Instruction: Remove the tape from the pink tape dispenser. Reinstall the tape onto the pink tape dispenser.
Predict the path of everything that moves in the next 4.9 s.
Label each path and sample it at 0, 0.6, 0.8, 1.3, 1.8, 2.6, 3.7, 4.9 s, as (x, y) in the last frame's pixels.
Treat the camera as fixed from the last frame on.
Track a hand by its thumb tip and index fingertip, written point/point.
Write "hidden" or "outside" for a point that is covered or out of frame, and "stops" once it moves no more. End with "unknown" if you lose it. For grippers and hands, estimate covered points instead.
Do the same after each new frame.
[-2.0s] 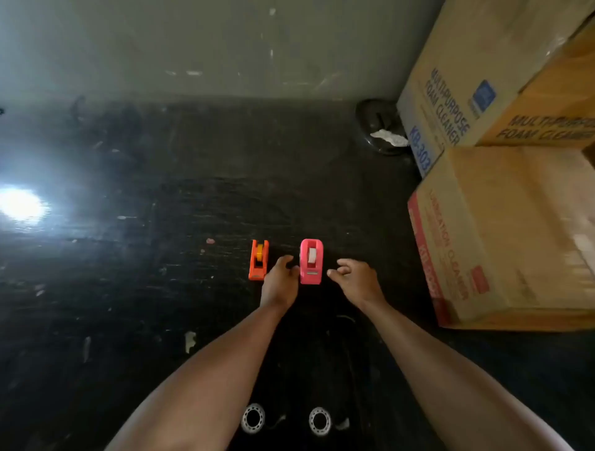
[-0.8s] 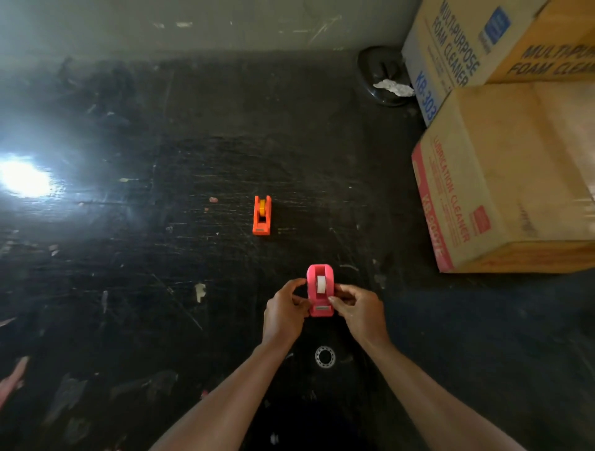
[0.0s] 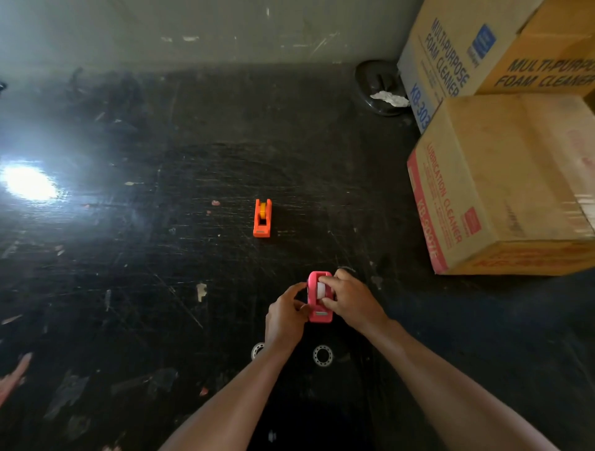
white tape roll: (322, 291) (323, 289) (322, 290) (323, 293) (331, 300) (364, 323) (365, 327) hidden
clear plastic tape spindle: hidden hidden hidden (314, 292) (318, 299) (312, 311) (314, 340) (319, 329)
clear tape roll: (323, 356) (323, 356) (323, 356) (323, 356) (323, 356) (323, 356) (326, 347) (328, 332)
left hand: (307, 305)/(301, 279) (300, 298)/(301, 282) (307, 294)/(314, 286) (303, 292)/(320, 296) (313, 298)/(315, 297) (303, 309)/(307, 309) (306, 337)/(309, 336) (316, 332)/(323, 329)
right hand: (320, 296)/(317, 282) (321, 297)/(321, 290) (319, 300)/(321, 295) (322, 302)/(322, 305) (329, 308)/(329, 304) (359, 333)/(366, 314) (322, 359)/(329, 332) (326, 346)/(324, 317)

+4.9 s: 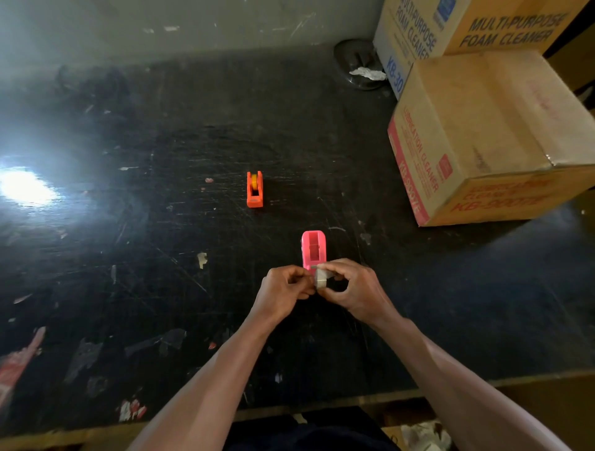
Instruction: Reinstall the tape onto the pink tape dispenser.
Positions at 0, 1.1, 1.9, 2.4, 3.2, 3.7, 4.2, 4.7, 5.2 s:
clear tape roll: (322, 277) (317, 282) (317, 252) (315, 246) stops
left hand: (311, 279)/(317, 275) (308, 283)/(314, 281) (310, 254)/(313, 253) (307, 248)/(309, 248) (304, 246)/(303, 242) (309, 251)/(310, 235) (310, 251)/(310, 235) (308, 257)/(311, 237) (305, 258)/(313, 238)
right hand: (321, 290)/(317, 265) (317, 296)/(311, 270) (317, 261)/(319, 251) (316, 251)/(314, 249) (315, 250)/(316, 248) (319, 247)/(317, 241) (318, 244)/(316, 241) (321, 261)/(316, 254) (323, 268)/(318, 260)

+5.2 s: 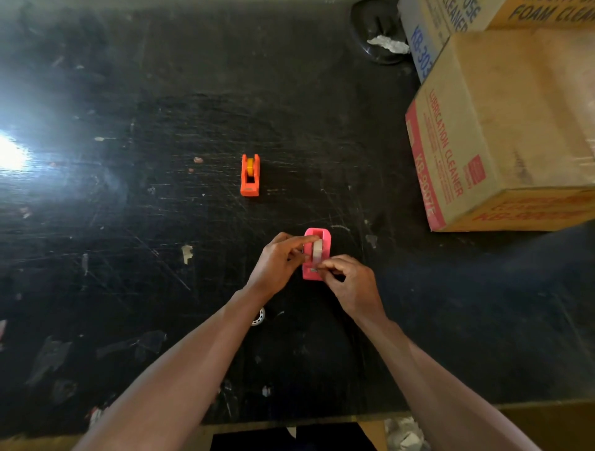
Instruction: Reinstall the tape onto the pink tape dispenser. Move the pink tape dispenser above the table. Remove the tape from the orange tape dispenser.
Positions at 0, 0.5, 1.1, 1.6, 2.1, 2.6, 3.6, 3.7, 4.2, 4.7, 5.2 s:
pink tape dispenser: (316, 255) (316, 255) (317, 255) (317, 255) (317, 255) (316, 255) (318, 159) stops
clear tape roll: (318, 248) (318, 248) (318, 248) (317, 248) (317, 247) (318, 247) (320, 153) stops
left hand: (302, 260)/(314, 238) (303, 259)/(314, 237) (301, 258)/(314, 236) (301, 258)/(313, 235) (302, 255)/(314, 232) (274, 233)/(273, 215) (280, 232)/(262, 209) (280, 233)/(263, 208) (279, 230)/(263, 205) (227, 177)/(217, 166) (241, 171)/(245, 166)
right hand: (322, 273)/(317, 264) (325, 278)/(319, 269) (328, 284)/(325, 281) (328, 285)/(324, 277) (328, 290)/(322, 271) (294, 275)/(333, 254) (304, 173)/(330, 163) (303, 172)/(329, 162) (303, 181)/(340, 166) (277, 185)/(280, 177) (260, 174)/(263, 171)

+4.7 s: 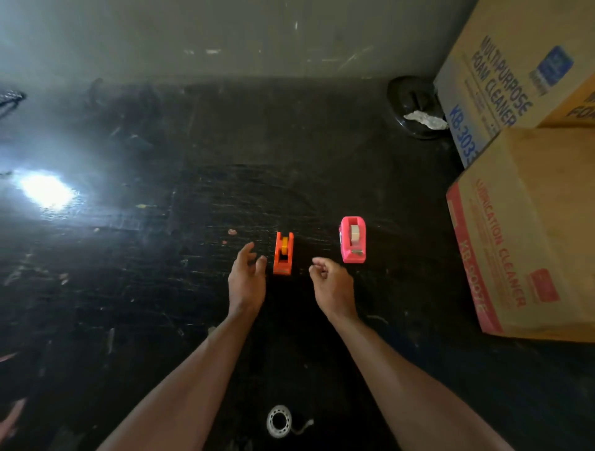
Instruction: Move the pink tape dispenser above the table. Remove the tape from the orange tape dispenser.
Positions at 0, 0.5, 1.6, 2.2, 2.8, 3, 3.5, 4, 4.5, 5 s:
yellow tape roll: (284, 245) (286, 248) (301, 383) (320, 366) (316, 372) (316, 377) (315, 391) (298, 394) (291, 377) (288, 382)
orange tape dispenser body: (285, 256) (287, 260) (303, 397) (323, 379) (319, 385) (319, 389) (319, 403) (324, 403) (338, 400) (337, 404)
orange dispenser side cover: (277, 253) (278, 256) (290, 393) (266, 371) (254, 359) (250, 365) stops
left hand: (261, 258)/(251, 243) (275, 251)/(279, 242) (289, 389)/(286, 367) (264, 368)/(260, 350) (260, 360)/(248, 341) (261, 384)/(246, 355) (299, 420)/(287, 379) (304, 404)/(298, 375) (297, 386)/(292, 350) (288, 424)/(269, 377)
right hand: (311, 268)/(314, 257) (294, 253)/(297, 248) (309, 388)/(306, 374) (327, 373)/(323, 360) (324, 379)/(320, 366) (325, 383)/(321, 368) (324, 397)/(320, 383) (328, 398)/(325, 385) (342, 394)/(338, 381) (340, 396)/(340, 386)

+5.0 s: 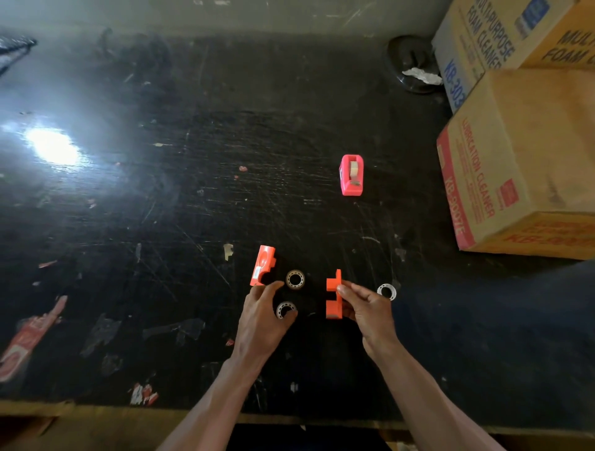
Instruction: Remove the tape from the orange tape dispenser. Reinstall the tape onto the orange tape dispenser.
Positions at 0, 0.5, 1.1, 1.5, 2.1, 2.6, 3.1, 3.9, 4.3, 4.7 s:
clear tape roll: (286, 312) (293, 298) (320, 271) (327, 263) (324, 259) (327, 259) (340, 251) (341, 249) stops
orange tape dispenser body: (336, 295) (335, 293) (323, 286) (327, 279) (327, 275) (329, 275) (340, 266) (342, 265) stops
orange dispenser side cover: (263, 266) (263, 266) (263, 266) (263, 266) (264, 262) (283, 260) (323, 258) (325, 258) stops
left hand: (294, 311)/(279, 278) (301, 301)/(295, 284) (315, 277)/(315, 260) (317, 268)/(312, 251) (266, 277)/(257, 251) (282, 269)/(278, 247) (322, 267)/(319, 246) (324, 267)/(320, 246) (326, 268)/(324, 246) (328, 267)/(325, 244)
right hand: (338, 287)/(339, 280) (338, 285)/(337, 278) (326, 275)/(322, 267) (331, 268)/(326, 262) (331, 267)/(328, 259) (333, 267)/(330, 259) (346, 259)/(341, 252) (347, 257)/(342, 251) stops

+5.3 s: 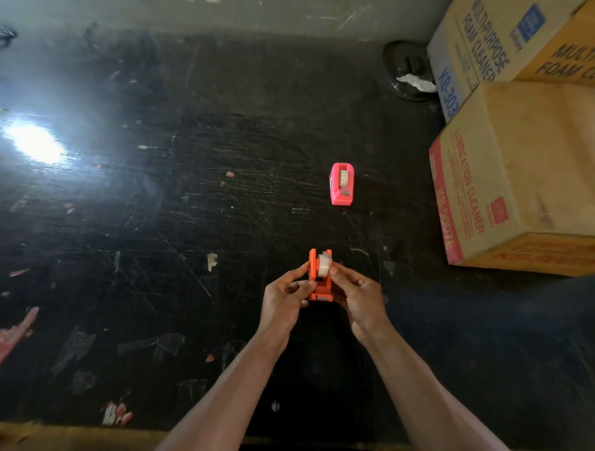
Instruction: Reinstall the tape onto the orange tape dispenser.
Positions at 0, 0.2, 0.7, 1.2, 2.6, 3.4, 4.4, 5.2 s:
left hand: (312, 282)/(311, 261) (312, 281)/(312, 261) (309, 283)/(318, 267) (307, 283)/(319, 274) (316, 280)/(321, 259) stops
right hand: (329, 271)/(325, 263) (329, 270)/(325, 262) (326, 270)/(321, 264) (325, 274)/(320, 267) (319, 273)/(320, 269) (327, 287)/(324, 282) (329, 307)/(325, 298) (329, 309)/(323, 300)

